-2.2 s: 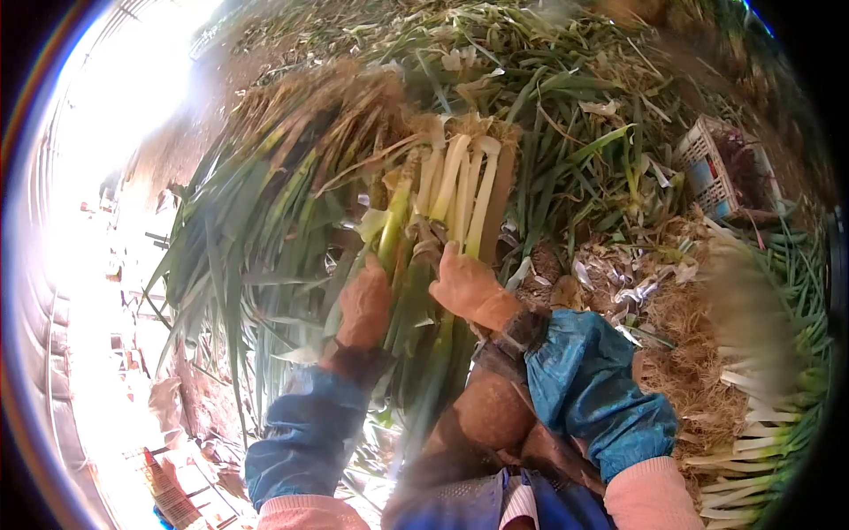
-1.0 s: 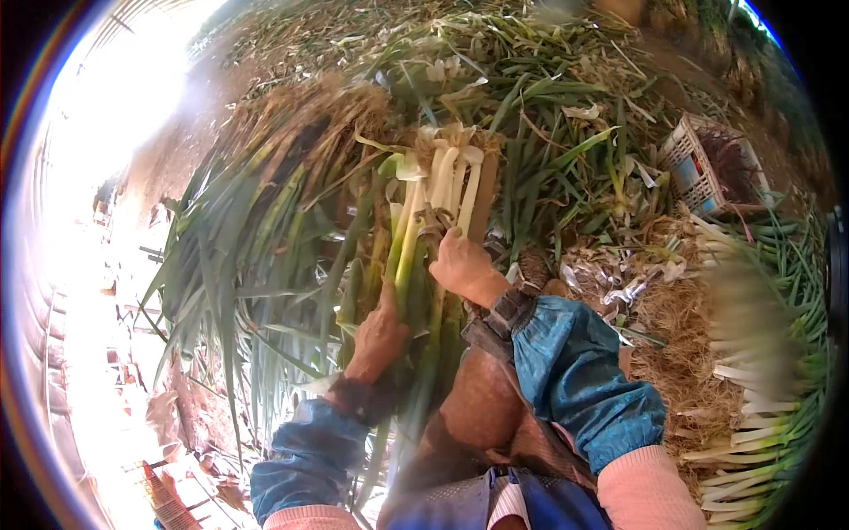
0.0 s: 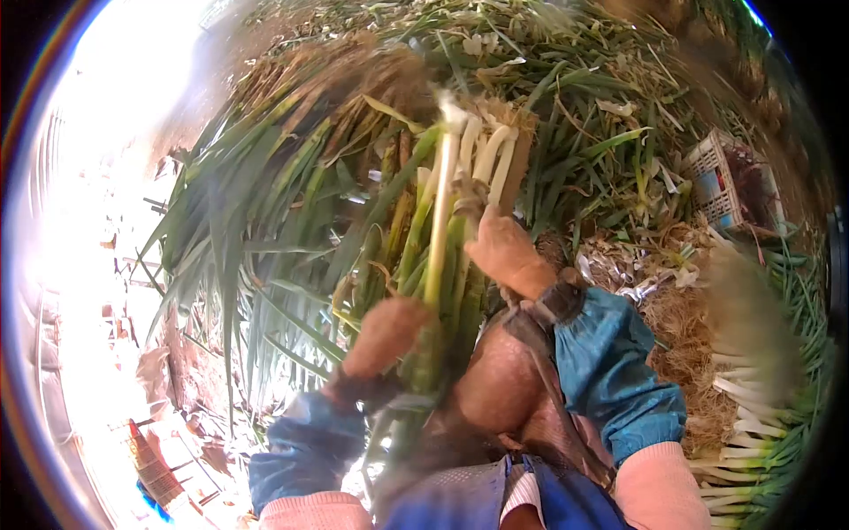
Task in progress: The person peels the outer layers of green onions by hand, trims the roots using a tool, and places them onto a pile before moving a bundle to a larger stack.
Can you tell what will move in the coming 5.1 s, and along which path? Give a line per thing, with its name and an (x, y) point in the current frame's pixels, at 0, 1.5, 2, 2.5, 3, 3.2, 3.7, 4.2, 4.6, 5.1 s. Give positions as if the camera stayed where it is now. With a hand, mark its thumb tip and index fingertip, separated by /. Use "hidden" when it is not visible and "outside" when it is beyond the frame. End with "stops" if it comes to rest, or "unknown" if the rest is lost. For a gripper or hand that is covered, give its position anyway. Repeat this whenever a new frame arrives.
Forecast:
cloth-wrapped tool with a thin metal tip: (468, 205) (402, 264) (429, 236) (411, 258) (422, 254) (451, 227) (461, 252) (452, 273) (462, 227) (489, 240)
single green onion: (434, 272) (434, 210) (434, 210) (434, 210) (434, 210) hidden hidden hidden hidden hidden
single green onion: hidden (393, 223) (399, 213) (376, 230) (394, 221) (412, 218) (424, 232) (419, 251) (437, 241) (441, 243)
left hand: (427, 317)/(421, 308) (373, 243)/(359, 231) (395, 219)/(389, 218) (379, 252)/(372, 233) (392, 235)/(400, 214) (411, 231)/(415, 215) (418, 237)/(428, 224) (431, 254)/(437, 234) (444, 260)/(446, 252) (441, 268)/(433, 248)
right hand: (473, 244)/(492, 221) (418, 303)/(432, 272) (436, 282)/(456, 256) (431, 304)/(447, 271) (445, 305)/(465, 257) (461, 283)/(482, 236) (476, 304)/(500, 258) (474, 321)/(492, 269) (474, 266)/(497, 227) (494, 283)/(514, 253)

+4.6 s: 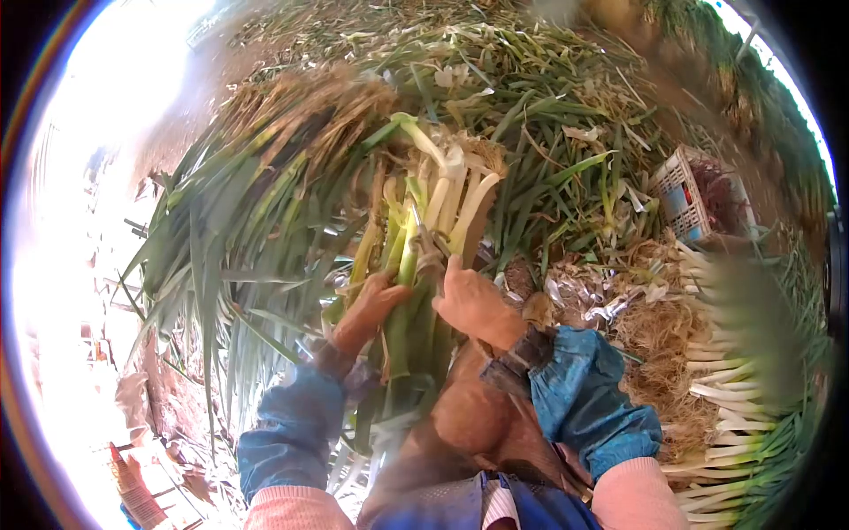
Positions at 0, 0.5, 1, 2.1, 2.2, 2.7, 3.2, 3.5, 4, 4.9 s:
cloth-wrapped tool with a thin metal tip: (428, 258) (454, 269) (439, 247) (635, 393) hidden hidden hidden hidden hidden hidden
single green onion: (405, 272) (409, 274) (405, 293) (408, 290) (408, 288) hidden hidden hidden hidden hidden
handful of yellow-green outer leaves: hidden hidden hidden (349, 275) (349, 275) (349, 275) (362, 293) (362, 268) (403, 247) (455, 73)
left hand: (411, 290)/(414, 282) (410, 297)/(402, 279) (406, 343)/(408, 319) (413, 317)/(397, 299) (410, 316)/(399, 291) (426, 308)/(413, 283) (440, 315)/(435, 291) (433, 314)/(420, 288) (425, 306)/(416, 276) (428, 305)/(417, 278)
right hand: (440, 295)/(461, 257) (460, 309)/(478, 281) (440, 279)/(459, 263) (653, 381)/(661, 376) (646, 366)/(656, 351) (364, 245)/(345, 224) (385, 292)/(377, 286) (368, 244)/(368, 237) (407, 235)/(373, 201) (460, 29)/(458, 2)

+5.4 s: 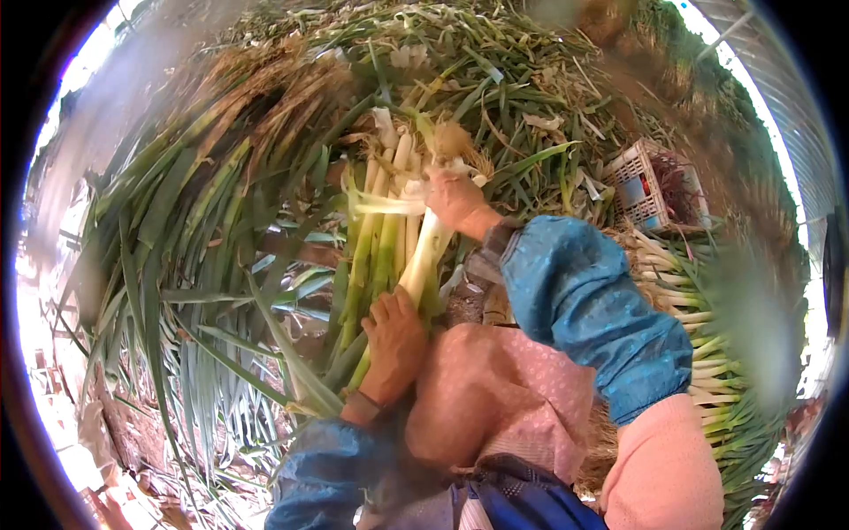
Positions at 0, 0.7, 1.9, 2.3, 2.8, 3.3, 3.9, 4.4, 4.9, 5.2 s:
thick green onion: (415, 278) (420, 275) (414, 276) (411, 273) (405, 264) (362, 233) (378, 234) (377, 224) (338, 262) (294, 313)
bundle of peeled green onions: (389, 265) (389, 265) (389, 265) (389, 265) (389, 265) (389, 265) (387, 263) (394, 247) (370, 278) (343, 319)
white and green onion peel: (395, 204) (397, 205) hidden (513, 95) (478, 121) (478, 121) (478, 121) (478, 121) hidden hidden
left hand: (406, 317)/(395, 288) (420, 317)/(401, 290) (420, 318)/(399, 278) (418, 315)/(402, 281) (396, 309)/(389, 271) (373, 267)/(360, 243) (388, 247)/(380, 225) (391, 215)/(394, 226) (356, 244)/(364, 233) (318, 276)/(330, 254)
right hand: (431, 197)/(424, 181) (416, 207)/(425, 191) (451, 184)/(455, 188) (581, 94)/(590, 79) (428, 155)/(425, 168) (529, 121)/(551, 117) (406, 225)/(418, 222) (414, 216)/(404, 219) (406, 259)/(387, 233) (382, 285)/(361, 244)

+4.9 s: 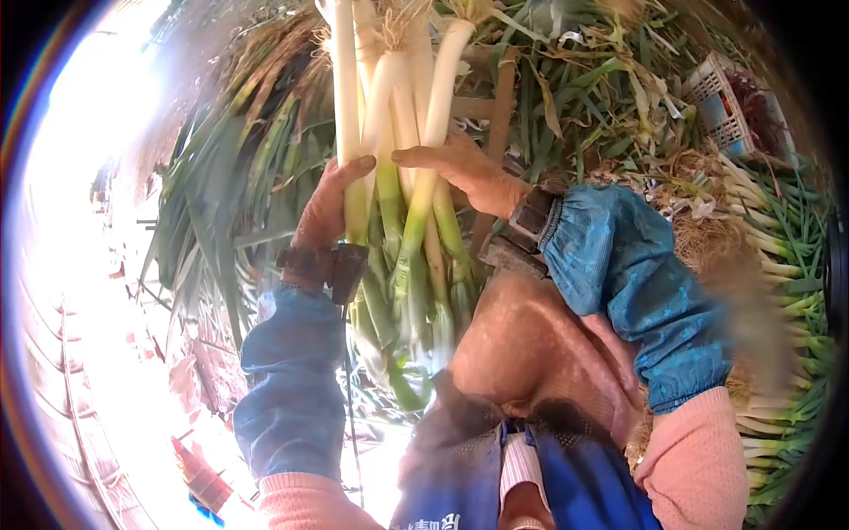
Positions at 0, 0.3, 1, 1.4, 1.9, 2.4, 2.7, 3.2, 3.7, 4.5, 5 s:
thick green onion: (353, 179) (298, 228) hidden hidden hidden hidden hidden hidden hidden hidden hidden
bundle of peeled green onions: (398, 192) (345, 275) (679, 411) (623, 383) (604, 351) (605, 315) (607, 325) (597, 329) (598, 310) (618, 334) (626, 306)
long strips of outer onion leaves: hidden hidden (630, 169) (609, 156) (606, 160) (683, 103) (758, 68) hidden hidden hidden hidden
withered brown onion leaf: hidden hidden hidden (517, 246) (529, 228) (558, 212) (580, 216) (571, 228) (603, 168) hidden hidden
left hand: (369, 159)/(386, 150) (315, 190)/(336, 171) (640, 347)/(635, 260) (627, 351)/(634, 279) (623, 368)/(635, 297) (614, 357)/(630, 284) (617, 364)/(640, 286) (623, 355)/(633, 308) (616, 346)/(630, 289) (615, 375)/(641, 312) (625, 351)/(641, 295)
right hand: (406, 164)/(394, 144) (351, 185)/(346, 154) (684, 329)/(647, 305) (760, 203)/(773, 148) (695, 249)/(705, 236) (764, 109)/(765, 109) unknown

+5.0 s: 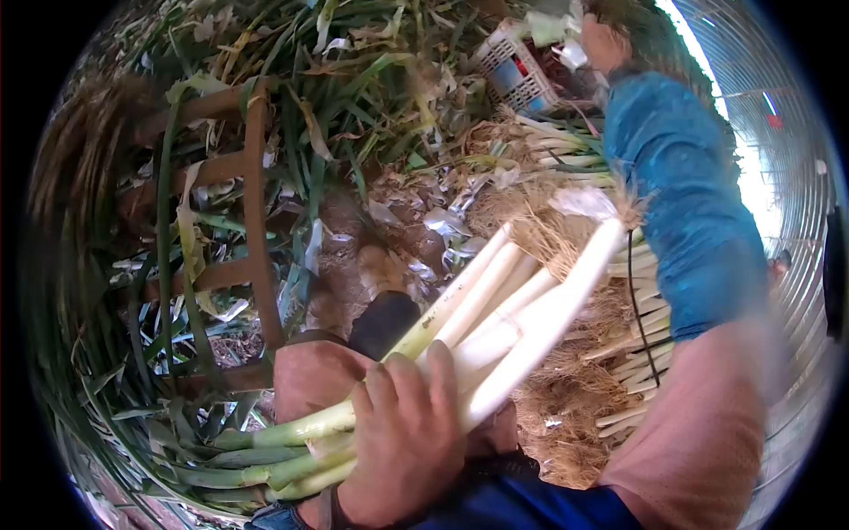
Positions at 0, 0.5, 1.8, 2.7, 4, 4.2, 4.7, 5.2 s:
bundle of peeled green onions: (411, 384) (436, 408) (456, 419) (458, 426) (466, 426) (473, 419) (456, 419) (461, 439)
left hand: (445, 408)/(434, 348) (459, 424)/(445, 366) (440, 422)/(429, 364) (452, 422)/(441, 350) (458, 445)/(476, 356) (439, 420)/(458, 345) (419, 446)/(406, 373) (519, 470)/(527, 438)
right hand: (583, 31)/(588, 29) (615, 216)/(590, 199) (560, 249)/(558, 240) (565, 259)/(572, 239) (539, 285)/(543, 272) (583, 278)/(598, 260) (464, 366)/(478, 307) (519, 356)/(513, 306)

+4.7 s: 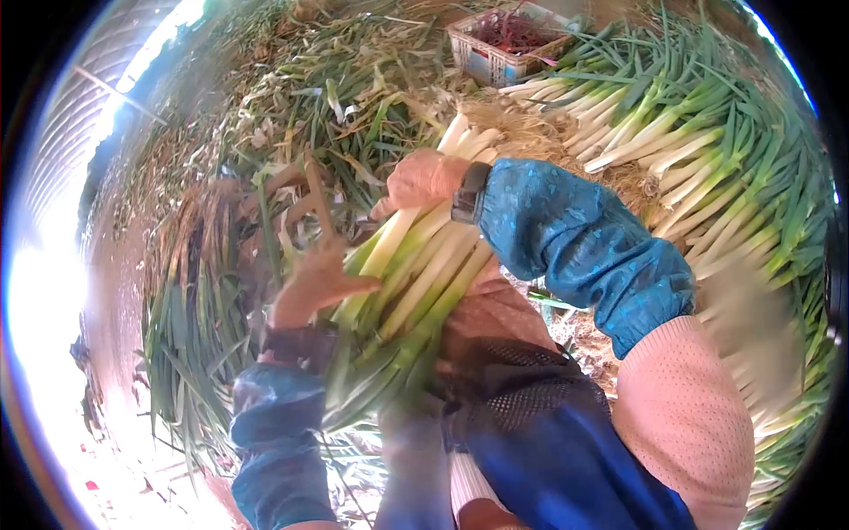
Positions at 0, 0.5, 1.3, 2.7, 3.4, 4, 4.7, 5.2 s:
bundle of peeled green onions: (411, 272) (414, 267) (405, 294) (799, 212) (744, 270) (741, 267) (742, 234) (742, 234)
pale onion leaf scrap: hidden hidden hidden hidden hidden (568, 305) (568, 305) (527, 281)
left hand: (369, 277)/(353, 230) (475, 314)/(502, 298) (398, 298)/(397, 291) (767, 299)/(767, 284) (754, 328)/(749, 321) (715, 252)/(705, 236) (587, 254)/(593, 229) (312, 328)/(306, 320)
right hand: (375, 214)/(406, 196) (415, 203)/(438, 190) (408, 273)/(387, 252) unknown

